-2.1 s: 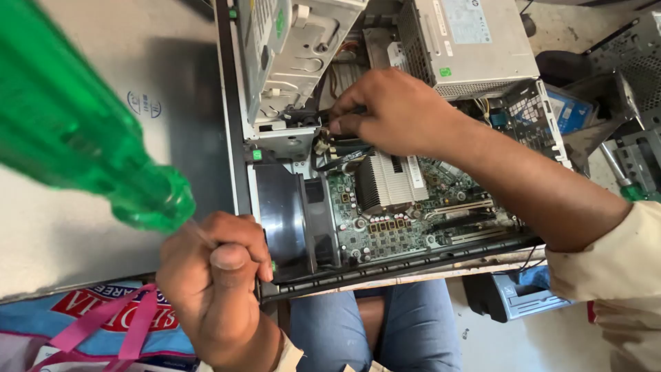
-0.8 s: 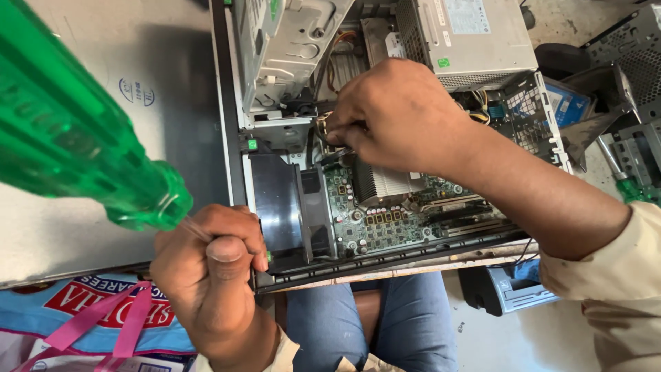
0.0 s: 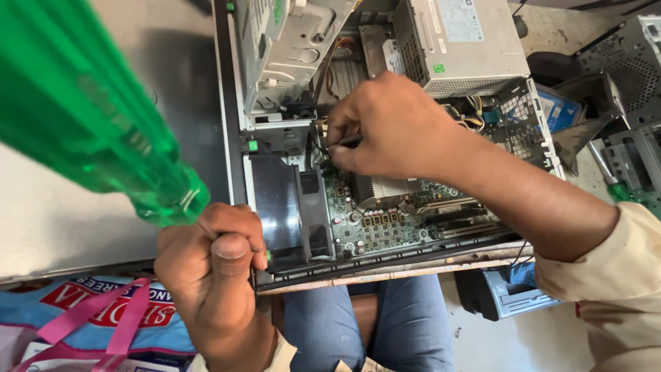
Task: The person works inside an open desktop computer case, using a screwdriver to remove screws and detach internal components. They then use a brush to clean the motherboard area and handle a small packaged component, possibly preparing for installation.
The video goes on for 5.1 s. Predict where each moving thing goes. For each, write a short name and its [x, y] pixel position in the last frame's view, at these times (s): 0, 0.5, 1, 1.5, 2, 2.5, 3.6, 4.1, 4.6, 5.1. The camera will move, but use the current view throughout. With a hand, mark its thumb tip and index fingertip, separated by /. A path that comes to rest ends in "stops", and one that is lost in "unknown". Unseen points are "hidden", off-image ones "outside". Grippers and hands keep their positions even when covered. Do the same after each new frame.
green-handled screwdriver: [139, 165] [133, 176] [127, 197] hidden hidden hidden hidden hidden hidden hidden
left hand: [235, 241]/[259, 246] [231, 248]/[259, 252] [229, 245]/[256, 250] [270, 263]/[251, 266] [273, 241]/[248, 257] [272, 236]/[247, 258] [262, 221]/[242, 254] [265, 221]/[243, 253] [269, 225]/[241, 254] [271, 229]/[240, 257]
right hand: [340, 153]/[341, 142] [336, 150]/[332, 142] [334, 145]/[327, 136] [375, 202]/[357, 185] [376, 244]/[393, 233] [369, 238]/[375, 235] [384, 229]/[397, 221] [375, 239]/[392, 228] [376, 241]/[395, 233] [382, 244]/[399, 234]

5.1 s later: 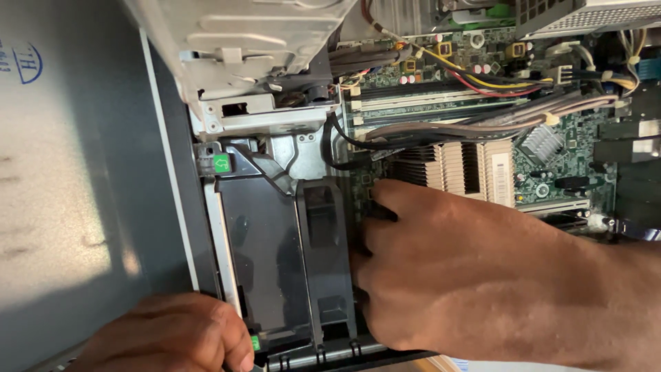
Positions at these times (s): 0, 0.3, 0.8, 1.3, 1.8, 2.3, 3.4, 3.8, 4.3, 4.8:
left hand: [246, 345]/outside [237, 357]/outside outside outside outside outside outside outside outside [254, 365]/outside
right hand: [434, 321]/[464, 312] [404, 367]/[409, 362] outside/[371, 329] [401, 345]/[410, 340] [406, 340]/[392, 347] [420, 303]/[450, 307] [411, 303]/[434, 301] [439, 297]/[446, 300] [431, 338]/[447, 312] [445, 330]/[462, 328]

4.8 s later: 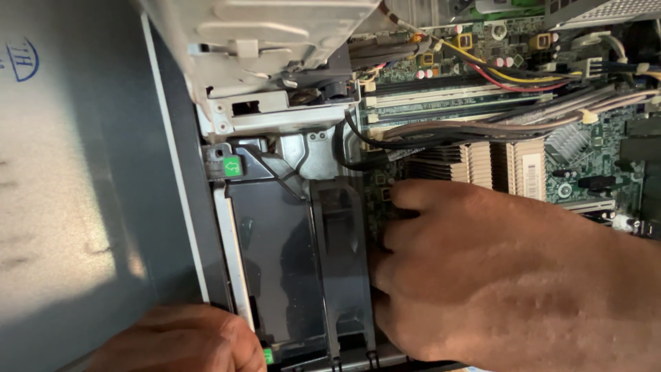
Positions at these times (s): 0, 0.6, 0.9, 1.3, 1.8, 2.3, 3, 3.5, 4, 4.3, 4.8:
left hand: [265, 354]/outside [265, 350]/outside [261, 347]/outside [260, 340]/outside [250, 338]/outside outside outside outside outside outside outside
right hand: [452, 321]/[469, 319] [436, 342]/[476, 316] [435, 367]/[428, 359] [460, 306]/[413, 227] [433, 317]/[421, 309] [405, 341]/[434, 324] [421, 312]/[445, 319] [387, 335]/[411, 332] [412, 339]/[429, 333] [414, 359]/[434, 344] [415, 333]/[437, 331]

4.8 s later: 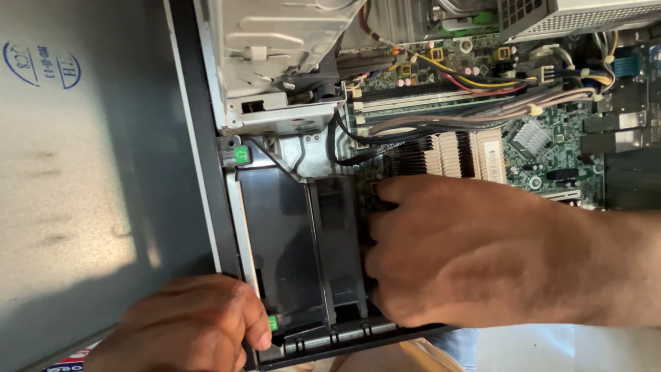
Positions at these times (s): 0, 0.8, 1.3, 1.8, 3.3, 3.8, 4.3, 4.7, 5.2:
open black desktop computer case: [436, 134] [436, 134] [436, 134] [432, 137] [421, 139] [433, 162] [454, 197] [454, 211] [473, 218]
left hand: [260, 357]/[208, 367] outside outside outside unknown
right hand: [409, 305]/[429, 302] [410, 343]/[420, 323] [396, 321]/[420, 309] [369, 333]/[364, 322] outside outside outside outside outside

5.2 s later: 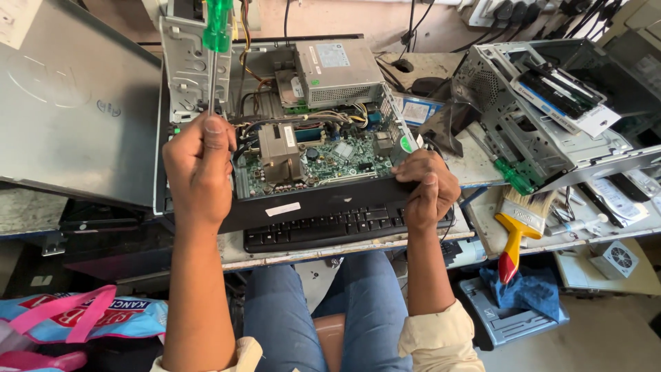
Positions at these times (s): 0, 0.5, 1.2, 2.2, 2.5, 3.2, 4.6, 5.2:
green-handled screwdriver: [216, 48] [197, 48] [160, 44] [261, 85] [262, 92] [306, 76] [304, 84] [305, 86]
left hand: [213, 119]/[233, 149] [199, 123]/[224, 146] [178, 122]/[205, 120] [272, 142]/[267, 139] [278, 146]/[272, 134] [266, 129]/[257, 125] [270, 130]/[260, 133] [262, 160]/[279, 135]
right hand: [433, 173]/[400, 177] [429, 173]/[401, 183] [420, 171]/[400, 177] [289, 104]/[283, 28] [264, 68]/[267, 35] [300, 57]/[306, 12] [301, 61]/[300, 40] [307, 58]/[303, 52]

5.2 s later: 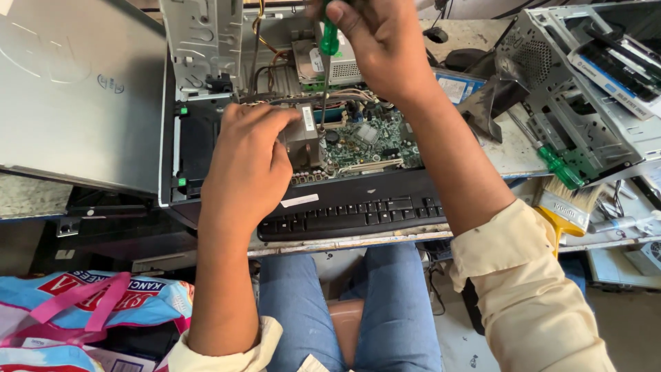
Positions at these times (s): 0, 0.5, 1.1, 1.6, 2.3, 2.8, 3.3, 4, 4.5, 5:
green-handled screwdriver: [328, 53] [327, 54] [330, 55] [328, 47] [331, 50] [322, 51] [322, 53] [361, 27] [325, 45] [336, 98]
left hand: [275, 143]/[296, 113] [272, 146]/[291, 96] [273, 145]/[291, 99] [270, 143]/[287, 99] [272, 144]/[291, 102] [271, 145]/[290, 103] [273, 145]/[291, 104] [246, 126]/[257, 96] [218, 114]/[221, 61] [228, 114]/[230, 68]
right hand: [333, 16]/[327, 8] [329, 16]/[324, 7] [319, 19]/[324, 3] [328, 10]/outside [315, 16]/outside [324, 13]/outside [323, 20]/[317, 9] outside [355, 34]/outside [367, 68]/[329, 99]

